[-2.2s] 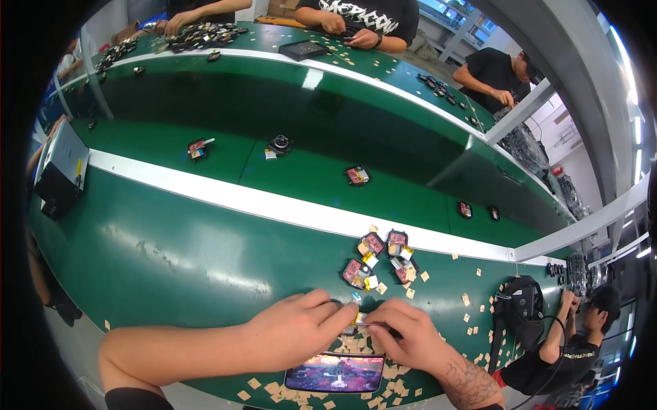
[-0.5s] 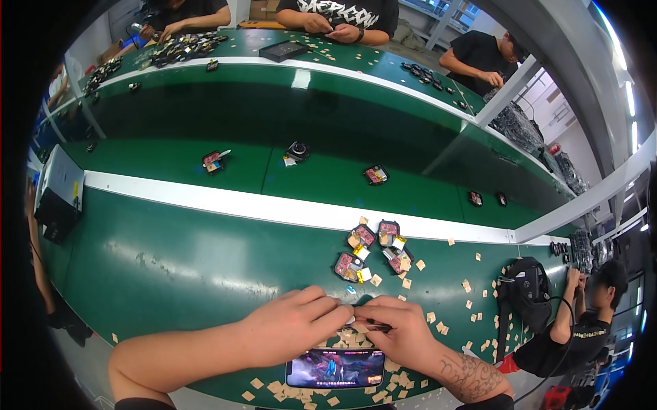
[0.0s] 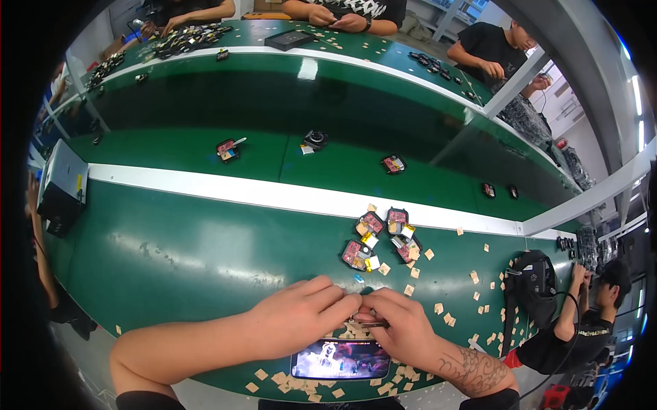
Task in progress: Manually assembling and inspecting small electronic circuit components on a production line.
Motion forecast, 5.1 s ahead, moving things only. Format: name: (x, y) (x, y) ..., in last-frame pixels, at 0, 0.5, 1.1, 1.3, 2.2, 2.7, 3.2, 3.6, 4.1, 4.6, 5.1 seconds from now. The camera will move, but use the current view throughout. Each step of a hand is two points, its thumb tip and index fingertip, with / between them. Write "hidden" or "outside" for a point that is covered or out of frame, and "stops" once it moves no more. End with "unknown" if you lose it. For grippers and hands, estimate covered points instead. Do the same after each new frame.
black watch case with red circuit board: (354, 314) (364, 300) (383, 187) (381, 170) (420, 174) stops
black watch case with red circuit board: (314, 140) (314, 140) (314, 140) (319, 160) (343, 254) (342, 296) (340, 298) (340, 302) (341, 297) (342, 301) (340, 302)
metal tweezers: (372, 323) (380, 305) hidden hidden hidden hidden (368, 299) (368, 301) (368, 304) (365, 308) (364, 303)
left hand: (332, 323)/(352, 304) (338, 326)/(358, 301) (359, 188)/(362, 178) (358, 163)/(363, 151) (344, 265)/(357, 247) (329, 321)/(352, 284) (331, 317)/(352, 279) (322, 318)/(343, 294) (313, 320)/(333, 309) (321, 319)/(339, 299) (324, 319)/(338, 295)
right hand: (366, 320)/(358, 301) (363, 303)/(362, 289) (417, 261)/(422, 241) (436, 247)/(435, 247) (425, 265)/(418, 257) (377, 316)/(362, 301) (362, 308)/(357, 289) (365, 308)/(353, 293) (367, 311)/(353, 290) (352, 311)/(349, 292) (352, 304)/(351, 296)

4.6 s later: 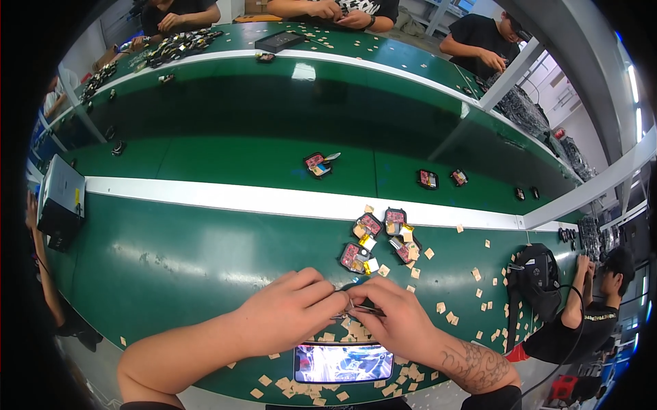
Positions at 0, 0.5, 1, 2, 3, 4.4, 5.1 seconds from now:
black watch case with red circuit board: (343, 305) (340, 307) (353, 305) hidden (415, 184) stops
black watch case with red circuit board: (318, 165) (318, 165) (318, 165) (369, 169) (329, 296) (338, 302) (337, 300)
metal tweezers: (366, 311) (366, 305) hidden hidden hidden (377, 300) (375, 301)
left hand: (323, 323)/(340, 302) (326, 323)/(339, 299) (341, 314)/(346, 288) (357, 184)/(374, 154) (325, 317)/(350, 266) (330, 323)/(337, 309) (327, 324)/(340, 308)
right hand: (354, 313)/(350, 295) (353, 306)/(352, 299) (357, 303)/(357, 292) (423, 260)/(415, 252) (370, 309)/(351, 295) (362, 308)/(352, 293) (358, 307)/(354, 297)

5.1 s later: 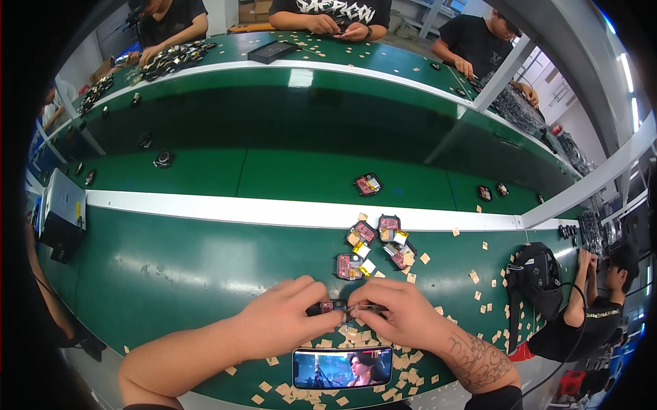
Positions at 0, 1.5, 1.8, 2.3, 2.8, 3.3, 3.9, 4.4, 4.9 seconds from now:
black watch case with red circuit board: (332, 309) (339, 308) (338, 311) (337, 316) (342, 312) (330, 164) (362, 171) stops
black watch case with red circuit board: (163, 160) (163, 160) (163, 160) (163, 160) (163, 160) (163, 160) (223, 155) (343, 303) (345, 313)
metal tweezers: (372, 307) (368, 306) (355, 313) (362, 315) hidden hidden hidden hidden hidden
left hand: (325, 331)/(337, 315) (326, 330)/(333, 313) (328, 329)/(331, 313) (332, 332)/(334, 311) (346, 322)/(352, 294) (302, 161)/(304, 147) (225, 164)/(228, 129) (343, 319)/(345, 295) (336, 327)/(354, 297)
right hand: (354, 314)/(351, 304) (356, 312)/(350, 299) (347, 317)/(341, 302) (344, 316)/(346, 307) (352, 308)/(352, 296) (420, 268)/(416, 266) (412, 279)/(404, 270) (405, 294)/(396, 283) (378, 326)/(368, 313)

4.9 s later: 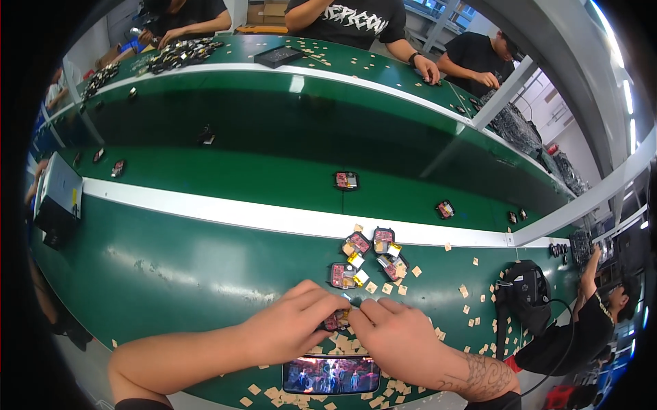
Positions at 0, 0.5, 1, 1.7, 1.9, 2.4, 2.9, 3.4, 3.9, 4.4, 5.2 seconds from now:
black watch case with red circuit board: (337, 320) (334, 315) (333, 312) (335, 315) (332, 313) (331, 319) (342, 325) (354, 190) (389, 197) stops
black watch case with red circuit board: (206, 135) (206, 135) (206, 135) (206, 135) (206, 135) (206, 135) (206, 135) (206, 135) (278, 143) (350, 294) (313, 319)
metal tweezers: hidden (380, 322) (358, 320) (374, 315) (356, 319) (370, 319) (363, 312) hidden hidden hidden (342, 316)
left hand: (327, 334)/(346, 305) (324, 337)/(348, 319) (317, 336)/(340, 321) (315, 336)/(334, 322) (315, 337)/(332, 321) (324, 335)/(339, 314) (336, 340)/(350, 313) (320, 196)/(317, 182) (264, 154)/(282, 130) (318, 295)/(330, 275) (301, 339)/(308, 294)
right hand: (368, 334)/(358, 321) (365, 328)/(358, 309) (356, 327)/(346, 311) (360, 321)/(349, 306) (357, 322)/(343, 305) (348, 323)/(345, 310) (350, 318)/(352, 305) (398, 288)/(397, 276) (399, 285)/(394, 279) (387, 302)/(375, 288) (361, 321)/(352, 312)

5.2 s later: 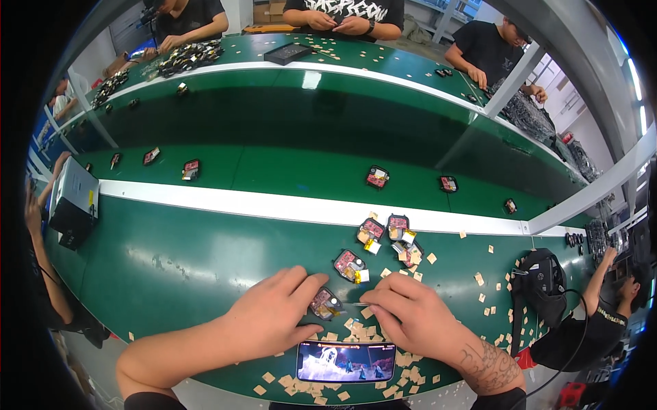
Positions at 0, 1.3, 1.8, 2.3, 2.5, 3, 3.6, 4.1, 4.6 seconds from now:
black watch case with red circuit board: (324, 303) (318, 315) (317, 314) (317, 319) (317, 320) (317, 314) (316, 319) (328, 319) (374, 304)
metal tweezers: (356, 304) (345, 325) (351, 324) (357, 324) (357, 315) (363, 315) (360, 320) (362, 304) hidden
left hand: (315, 328)/(323, 283) (330, 335)/(320, 305) (330, 334)/(321, 306) (323, 335)/(325, 308) (320, 336)/(327, 315) (320, 334)/(327, 323) (322, 336)/(329, 316) (324, 332)/(328, 309) (354, 286)/(356, 275)
right hand: (375, 310)/(366, 301) (364, 329)/(358, 321) (357, 327)/(349, 315) (344, 321)/(345, 301) (342, 322)/(339, 306) (353, 323)/(345, 309) (344, 324)/(340, 310) (341, 310)/(342, 296) (362, 293)/(366, 280)

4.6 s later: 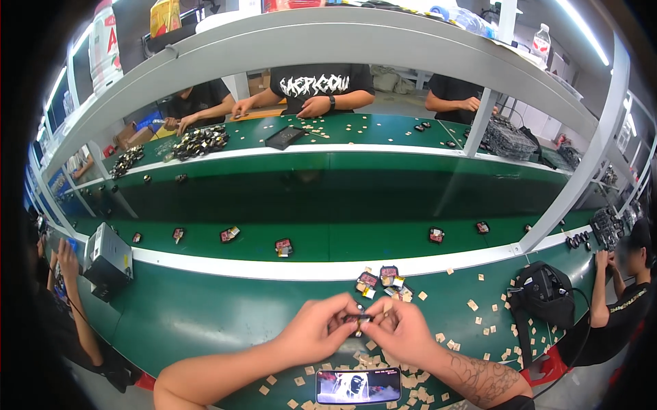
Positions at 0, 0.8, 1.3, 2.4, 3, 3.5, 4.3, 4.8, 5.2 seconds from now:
black watch case with red circuit board: (355, 319) (334, 230) stops
black watch case with red circuit board: (283, 247) (297, 245) (333, 330) (336, 338) (335, 340) (335, 341) (343, 347) stops
metal tweezers: hidden hidden hidden (370, 344) (357, 346) (364, 346) (375, 346) stops
left hand: (354, 321)/(355, 313) (295, 258)/(302, 237) (336, 347)/(342, 321) (343, 360)/(336, 336) (342, 362)/(335, 338) (340, 363)/(338, 337) (342, 368)/(346, 347) (336, 370)/(345, 359) (333, 369)/(345, 360)
right hand: (361, 326)/(364, 316) (413, 295)/(412, 295) (371, 407)/(361, 375) (380, 358)/(352, 345) (363, 353)/(358, 343) (362, 345)/(362, 335) (361, 356)/(357, 341) (369, 355)/(359, 344) (370, 347)/(367, 328)

